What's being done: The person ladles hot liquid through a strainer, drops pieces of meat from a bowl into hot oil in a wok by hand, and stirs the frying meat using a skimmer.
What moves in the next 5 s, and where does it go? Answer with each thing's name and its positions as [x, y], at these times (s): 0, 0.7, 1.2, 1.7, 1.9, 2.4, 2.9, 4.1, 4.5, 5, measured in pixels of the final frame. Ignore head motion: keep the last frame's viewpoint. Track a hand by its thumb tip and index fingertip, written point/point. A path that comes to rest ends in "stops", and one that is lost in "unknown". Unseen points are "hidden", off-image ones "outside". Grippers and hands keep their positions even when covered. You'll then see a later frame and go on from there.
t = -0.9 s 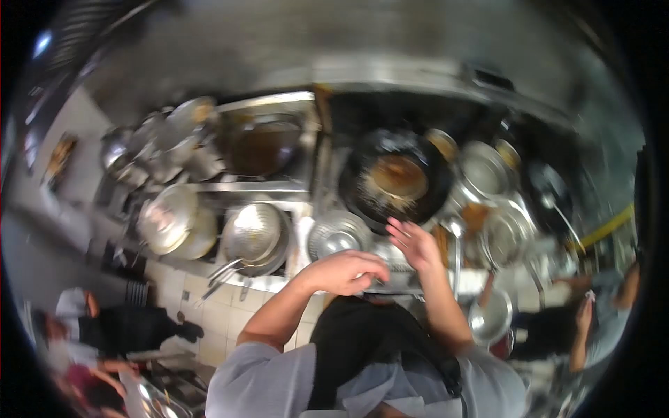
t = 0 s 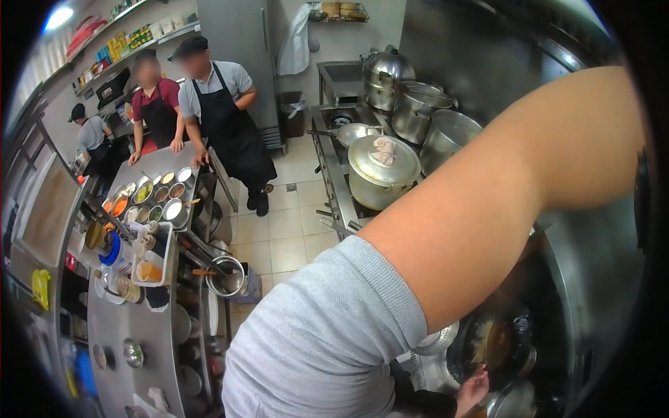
fine mesh skimmer with wire handle: hidden [519, 352] [528, 357] [537, 352] [544, 355] [513, 405] outside stops
right hand: [486, 372]/[484, 364] [482, 393]/[484, 389] [485, 401]/[483, 399] [483, 407]/[488, 405] [482, 410]/[487, 409] outside outside [387, 398]/[385, 404] [393, 386]/[387, 385] [386, 392]/[383, 395]

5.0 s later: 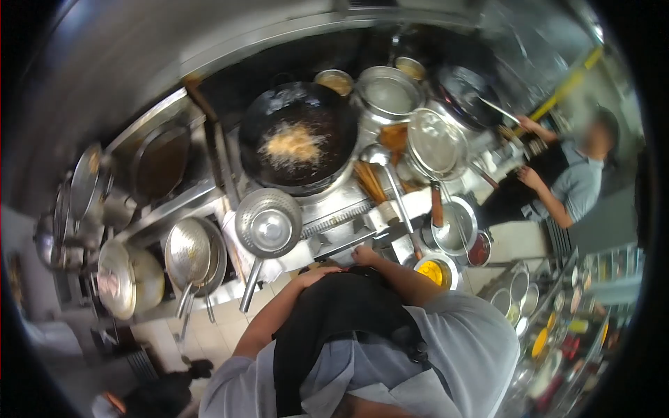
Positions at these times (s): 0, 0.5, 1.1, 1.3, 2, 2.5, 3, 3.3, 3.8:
fine mesh skimmer with wire handle: [434, 141] [434, 141] [434, 141] [434, 141] [321, 103] [313, 115] [322, 106] [318, 103] [317, 93]
left hand: [335, 277]/[343, 268] [347, 273]/[355, 267] [358, 268]/[364, 272] [357, 272]/[362, 274] [345, 277]/[352, 269] [338, 280]/[346, 271] stops
right hand: [351, 252]/[356, 252] [384, 259]/[381, 264] [474, 215]/[455, 228] [466, 213]/[457, 215] [374, 156]/[377, 156] [367, 158]/[367, 160] [375, 156]/[374, 156] [371, 156]/[371, 151] [362, 157]/[363, 152]

